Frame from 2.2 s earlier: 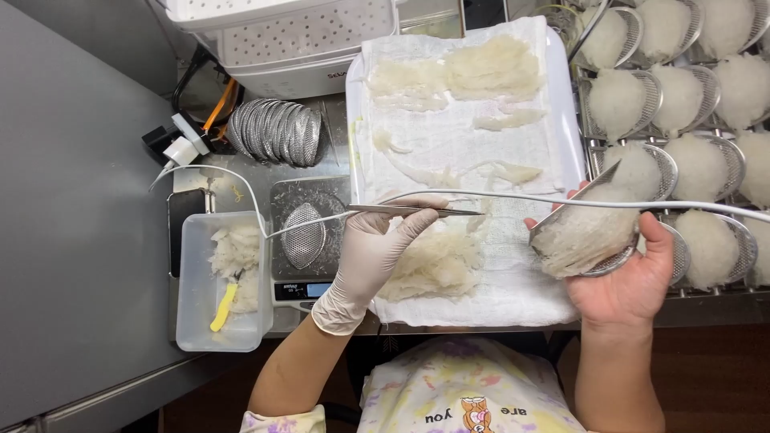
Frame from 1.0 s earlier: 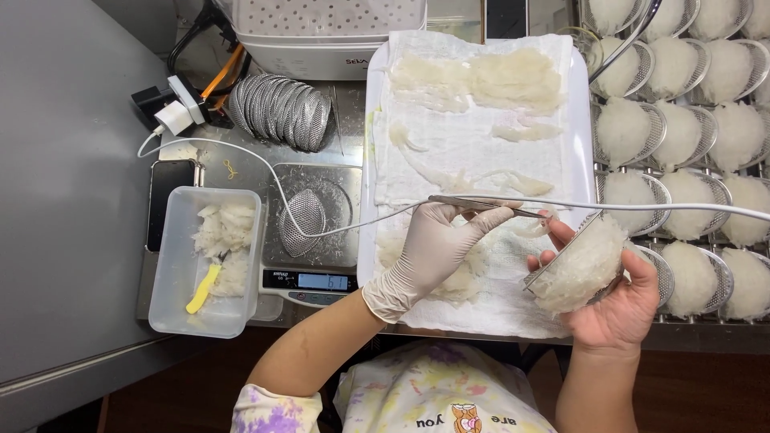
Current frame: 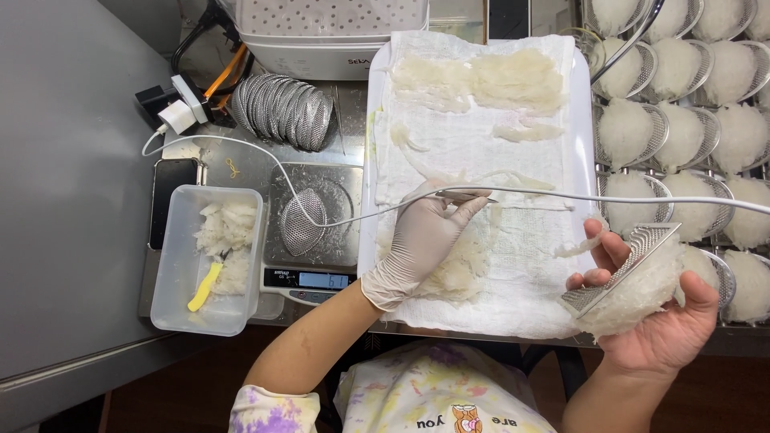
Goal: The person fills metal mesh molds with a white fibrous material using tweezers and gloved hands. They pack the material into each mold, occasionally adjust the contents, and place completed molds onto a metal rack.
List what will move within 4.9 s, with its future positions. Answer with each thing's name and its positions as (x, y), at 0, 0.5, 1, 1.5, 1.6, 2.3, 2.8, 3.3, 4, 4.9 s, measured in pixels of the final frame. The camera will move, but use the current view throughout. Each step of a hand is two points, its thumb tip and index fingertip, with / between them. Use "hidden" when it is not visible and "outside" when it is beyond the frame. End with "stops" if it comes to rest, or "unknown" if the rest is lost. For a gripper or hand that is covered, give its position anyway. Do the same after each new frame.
metal tweezers: (460, 196) (466, 233) (495, 286) (521, 265) (523, 267) (532, 288) (519, 322) (520, 322) (525, 326) (538, 308)
mesh mold filled with white fibers: (628, 283) (595, 255) (588, 262) (571, 275) (573, 276) (571, 278) (578, 269) (581, 270) (582, 269) (574, 272)
left hand: (482, 200)/(487, 199) (488, 235)/(495, 224) (530, 291)/(533, 281) (557, 274)/(559, 265) (558, 272)/(564, 262) (563, 280)/(576, 268) (533, 311)/(550, 301) (530, 317)/(551, 303) (530, 317)/(554, 305) (546, 292)/(574, 282)
right hand: (691, 278)/(606, 236) (657, 248)/(582, 208) (649, 258)/(569, 213) (622, 272)/(556, 233) (624, 276)/(562, 233) (617, 279)/(555, 235) (628, 270)/(579, 225) (636, 270)/(572, 222) (633, 267)/(567, 219) (620, 275)/(556, 224)

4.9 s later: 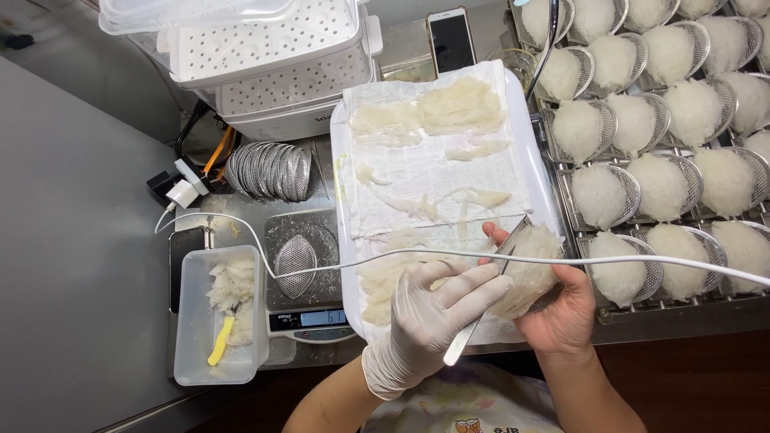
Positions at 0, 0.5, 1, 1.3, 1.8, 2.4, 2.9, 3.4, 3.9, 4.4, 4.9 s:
metal tweezers: (476, 307) (449, 303) (431, 266) (453, 258) (453, 245) (461, 246) (463, 246) (418, 275) (422, 318) (439, 286) (451, 274)
mesh mold filled with white fibers: (525, 269) (523, 260) (524, 259) (520, 263) (516, 262) (516, 262) (514, 263) (514, 248) (503, 242) (481, 245) (485, 248)
left hand: (480, 291)/(504, 278) (476, 276)/(478, 262) (456, 262)/(452, 249) (484, 252)/(479, 239) (484, 242)/(481, 226) (490, 247)/(491, 232) (489, 244)/(490, 231) (440, 268)/(433, 264) (447, 306)/(447, 294) (461, 280)/(460, 274) (474, 268)/(473, 251)
right hand: (558, 264)/(506, 227) (567, 243)/(514, 215) (567, 240)/(521, 211) (558, 243)/(518, 211) (559, 250)/(532, 220) (555, 251)/(529, 220) (554, 252)/(527, 222) (556, 234)/(509, 204) (547, 231)/(520, 205) (515, 243)/(491, 219) (489, 265)/(492, 267)

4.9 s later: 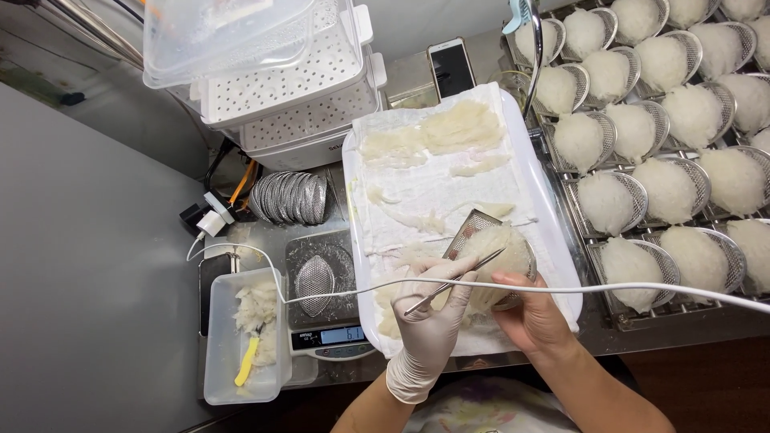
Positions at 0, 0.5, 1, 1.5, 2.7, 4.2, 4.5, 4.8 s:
metal tweezers: (454, 281) (440, 298) (450, 303) (449, 310) (464, 302) (423, 252) (431, 246) (430, 245)
mesh mold filled with white fibers: (491, 259) (495, 264) (495, 267) (499, 266) (500, 271) (511, 281) stops
left hand: (475, 275)/(473, 258) (458, 289)/(453, 284) (466, 291)/(463, 284) (469, 294)/(466, 287) (475, 293)/(483, 279) (440, 249)/(439, 243) (445, 244)/(451, 243) (444, 242)/(453, 237)
right hand: (496, 275)/(499, 276) (504, 274)/(499, 254) (498, 279)/(499, 251) (500, 276)/(484, 235) (498, 280)/(481, 240) (540, 278)/(495, 252) stops

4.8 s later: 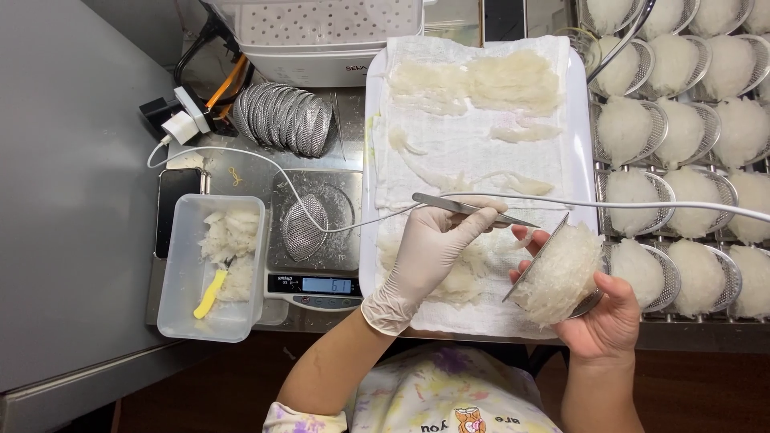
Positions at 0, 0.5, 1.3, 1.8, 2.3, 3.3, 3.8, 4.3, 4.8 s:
metal tweezers: (475, 212) (467, 210) (463, 239) (470, 235) (450, 225) (516, 198) (472, 247) (467, 268) (531, 216)
mesh mold filled with white fibers: (558, 274) (559, 273) (572, 275) (577, 272) (571, 258) (527, 271) (537, 266) (546, 265) (530, 266)
left hand: (494, 212)/(504, 208) (487, 212)/(492, 204) (483, 248)/(492, 238) (489, 243)/(499, 234) (467, 231)/(480, 228) (542, 203)/(555, 197) (503, 253)/(507, 241) (498, 269)/(502, 256) (570, 219)/(573, 206)
right hand: (601, 277)/(539, 235) (602, 277)/(540, 233) (622, 279)/(557, 233) (629, 276)/(562, 234) (612, 253)/(560, 220) (562, 265)/(517, 231) (572, 266)/(532, 225) (585, 270)/(542, 222) (567, 264)/(540, 229)

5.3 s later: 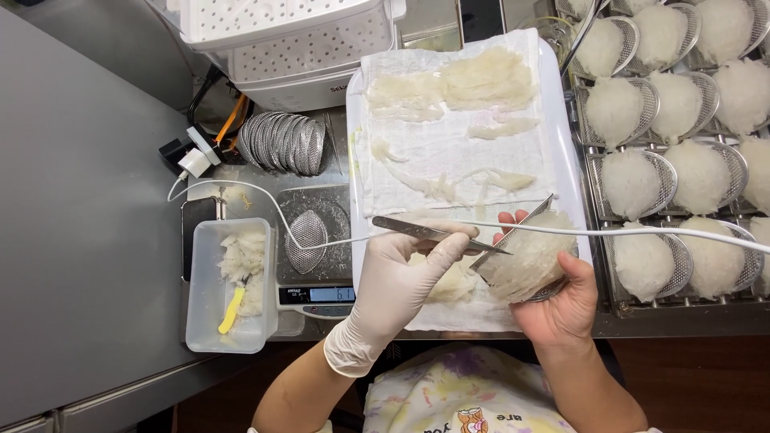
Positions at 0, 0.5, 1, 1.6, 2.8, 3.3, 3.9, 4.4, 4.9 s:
metal tweezers: (442, 237) (437, 248) (465, 206) (449, 232) (456, 235) (442, 263) (442, 302) stops
left hand: (472, 239)/(475, 226) (462, 247)/(465, 234) (490, 208)/(501, 199) (471, 230)/(476, 224) (483, 234)/(485, 227) (465, 261)/(467, 260) (466, 290)/(471, 276) (465, 292)/(467, 279) (460, 298)/(460, 285)
right hand: (554, 255)/(532, 212) (566, 258)/(530, 212) (548, 255)/(526, 216) (557, 256)/(536, 212) (559, 255)/(541, 212) (570, 256)/(537, 214) stops

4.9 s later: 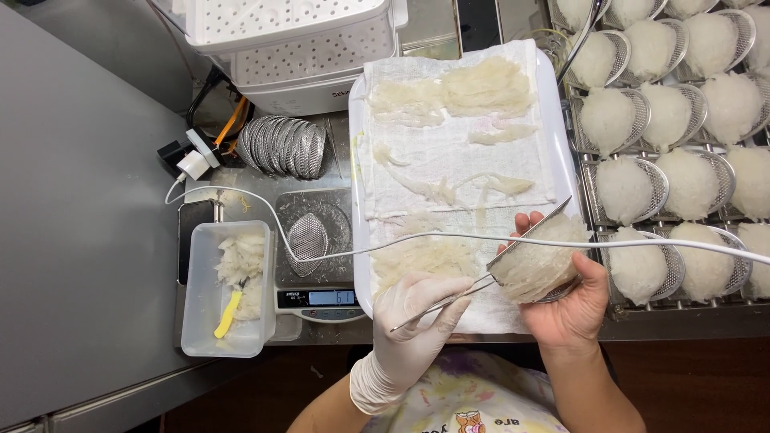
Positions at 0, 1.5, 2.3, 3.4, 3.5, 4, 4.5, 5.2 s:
metal tweezers: (443, 303) (468, 239) (461, 191) stops
mesh mold filled with white fibers: (539, 255) (551, 242) (520, 240) (487, 243) (487, 242) (487, 251) (486, 252) (479, 252)
oval metal mesh cover: (307, 244) (307, 244) (294, 245) (310, 238) (303, 233) (479, 264) (484, 262) (477, 260)
left hand: (466, 296)/(466, 283) (455, 253)/(482, 245) (309, 245)/(293, 218) (325, 250)/(296, 224) (321, 249)/(285, 218) (476, 300)/(456, 241) (485, 294)/(467, 232) (480, 293)/(466, 234)
right hand: (576, 254)/(538, 216) (603, 233)/(552, 204) (569, 235)/(525, 202) (530, 224)/(495, 204) (531, 224)/(498, 202) (521, 237)/(487, 222) (520, 248)/(503, 225) (518, 244)/(478, 221)

